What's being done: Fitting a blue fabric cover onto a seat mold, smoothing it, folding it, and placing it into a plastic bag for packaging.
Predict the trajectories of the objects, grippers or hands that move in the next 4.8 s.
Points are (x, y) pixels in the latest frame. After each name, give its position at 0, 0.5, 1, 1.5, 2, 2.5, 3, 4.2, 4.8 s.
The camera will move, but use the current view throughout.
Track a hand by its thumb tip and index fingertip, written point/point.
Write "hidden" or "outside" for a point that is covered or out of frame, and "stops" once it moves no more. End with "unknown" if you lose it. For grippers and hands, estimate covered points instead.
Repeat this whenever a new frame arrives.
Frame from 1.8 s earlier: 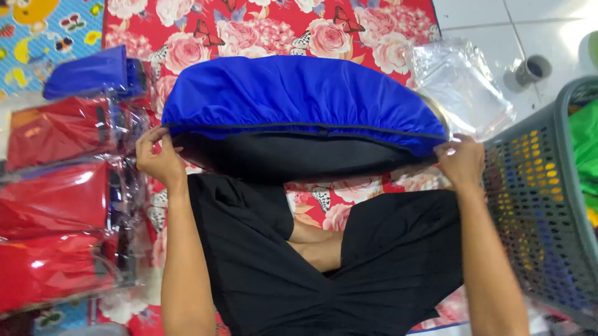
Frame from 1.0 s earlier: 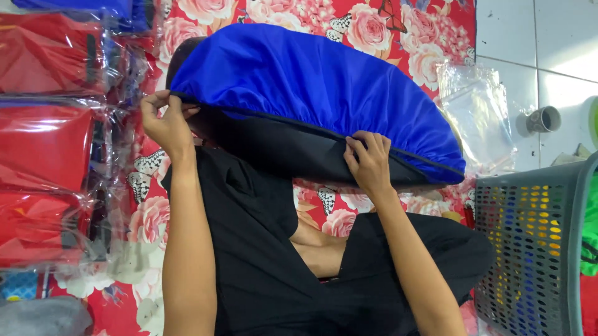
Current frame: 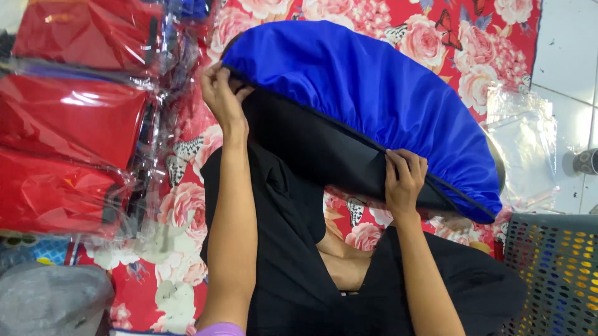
blue fabric seat cover with black elastic trim: (366, 98) (366, 95) (365, 93) (376, 100) (374, 101) (377, 97) (377, 97) (411, 112) (420, 120)
left hand: (224, 71)/(223, 67) (230, 69)/(230, 66) (224, 71)/(223, 67) (232, 67)/(232, 75) (222, 66)/(228, 71) (242, 71)/(236, 81) (235, 68)/(230, 70) (398, 162)/(395, 163) (407, 161)/(405, 164)
right hand: (390, 154)/(389, 152) (330, 131)/(334, 118) (308, 108)/(302, 102) (305, 113)/(306, 111) (303, 112)/(306, 108) (307, 111)/(307, 110) (318, 121)/(309, 108) (488, 212)/(504, 204) (503, 208)/(498, 209)

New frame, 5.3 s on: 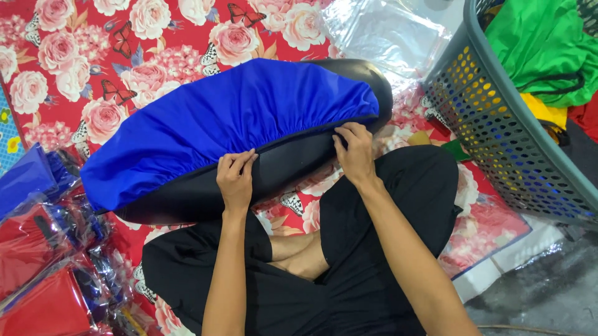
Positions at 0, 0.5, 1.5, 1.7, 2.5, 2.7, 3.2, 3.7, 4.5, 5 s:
blue fabric seat cover with black elastic trim: (232, 114) (225, 117) (228, 118) (227, 117) (238, 112) (241, 112) stops
left hand: (254, 152)/(253, 153) (250, 152)/(249, 157) (251, 154)/(249, 153) (251, 153)/(249, 154) (254, 154)/(252, 152) (308, 145)/(309, 135) (326, 135)/(320, 141) (327, 133)/(332, 131) (335, 135)/(348, 129) (335, 136)/(352, 129)
right hand: (335, 136)/(335, 132) (341, 133)/(344, 129) (372, 122)/(384, 118) (375, 122)/(381, 122) (379, 120)/(377, 124) (380, 119)/(376, 123) (379, 120)/(374, 123) (382, 120)/(376, 124) (371, 125)/(376, 126) (370, 124)/(376, 127)

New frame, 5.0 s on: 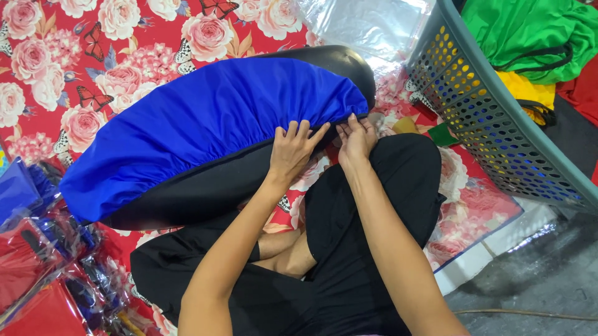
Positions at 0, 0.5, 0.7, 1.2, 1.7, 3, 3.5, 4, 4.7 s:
blue fabric seat cover with black elastic trim: (217, 114) (218, 116) (216, 117) (218, 113) (208, 121) (171, 146) (161, 139) (213, 110) (222, 102)
left hand: (309, 131)/(327, 122) (307, 132)/(326, 122) (307, 134)/(325, 123) (210, 177)/(211, 178) (70, 222)/(90, 218) (51, 273)/(56, 280) outside (299, 100)/(290, 100) (199, 172)/(202, 172)
right hand: (351, 113)/(358, 116) (370, 113)/(371, 117) (362, 111)/(360, 118) (344, 111)/(357, 116) (344, 112)/(354, 114) (185, 211)/(168, 180) (186, 212)/(174, 174) (308, 84)/(308, 92) (315, 76)/(321, 80)

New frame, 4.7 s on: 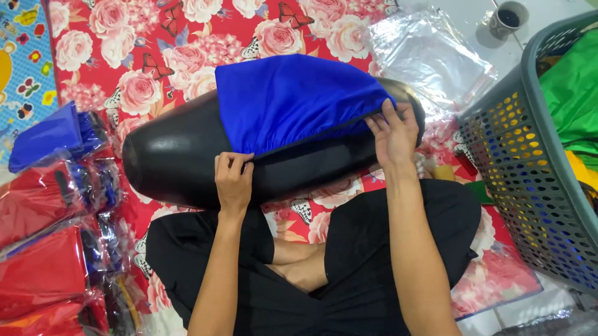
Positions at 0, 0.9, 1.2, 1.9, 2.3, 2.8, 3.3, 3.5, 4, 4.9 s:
blue fabric seat cover with black elastic trim: (292, 101) (299, 105) (303, 105) (292, 113) (291, 118) (293, 120) (288, 119) (291, 119) (291, 116) (278, 142)
left hand: (245, 160)/(250, 160) (251, 158)/(249, 154) (253, 161)/(252, 152) (245, 172)/(247, 171) (210, 144)/(204, 142) (223, 92)/(213, 101) (210, 98)/(205, 98) (191, 102)/(188, 101) (258, 168)/(252, 170) (207, 136)/(200, 143)
right hand: (386, 101)/(390, 107) (388, 121)/(390, 127) (389, 121)/(392, 127) (380, 116)/(389, 121) (376, 116)/(385, 116) (377, 117)/(386, 117) (377, 115)/(385, 117) (376, 115)/(384, 117) (380, 116)/(389, 117) (291, 233)/(313, 219)

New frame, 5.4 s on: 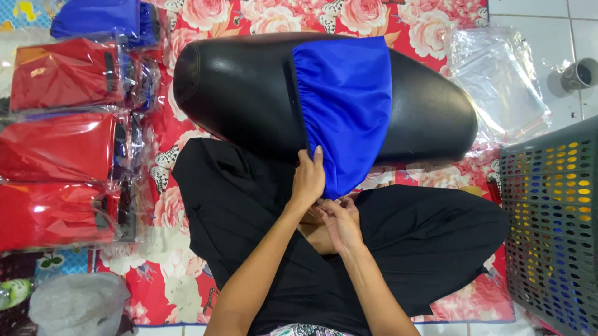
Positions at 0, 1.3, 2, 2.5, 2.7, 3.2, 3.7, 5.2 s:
blue fabric seat cover with black elastic trim: (344, 110) (350, 114) (353, 114) (355, 102) stops
left hand: (319, 148)/(312, 154) (317, 137)/(308, 137) (320, 139)/(312, 140) (303, 135)/(317, 145) (309, 141)/(313, 141) (310, 126)/(312, 131) (317, 116)/(312, 120) (320, 96)/(319, 99)
right hand: (320, 201)/(336, 195) (307, 204)/(322, 195) (324, 197)/(321, 187) (331, 142)/(335, 142) (328, 111)/(314, 106) (343, 132)/(355, 124) (360, 116)/(358, 120) (332, 101)/(330, 99)

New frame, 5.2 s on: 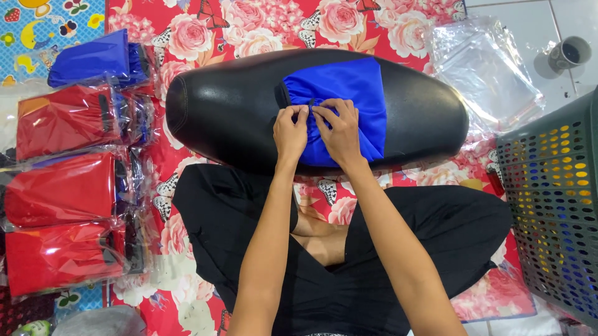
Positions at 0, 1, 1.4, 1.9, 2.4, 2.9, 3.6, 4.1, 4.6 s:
left hand: (305, 109)/(306, 111) (307, 110)/(309, 109) (307, 112)/(309, 110) (310, 111)/(310, 111) (313, 113)/(311, 110) (311, 109)/(307, 107) (308, 120)/(305, 117) (305, 144)/(301, 140) (300, 164)/(295, 147)
right hand: (316, 112)/(314, 111) (317, 117)/(315, 116) (319, 119)/(317, 116) (319, 116)/(324, 109) (318, 114)/(321, 113) (339, 105)/(334, 103) (318, 97)/(319, 100) stops

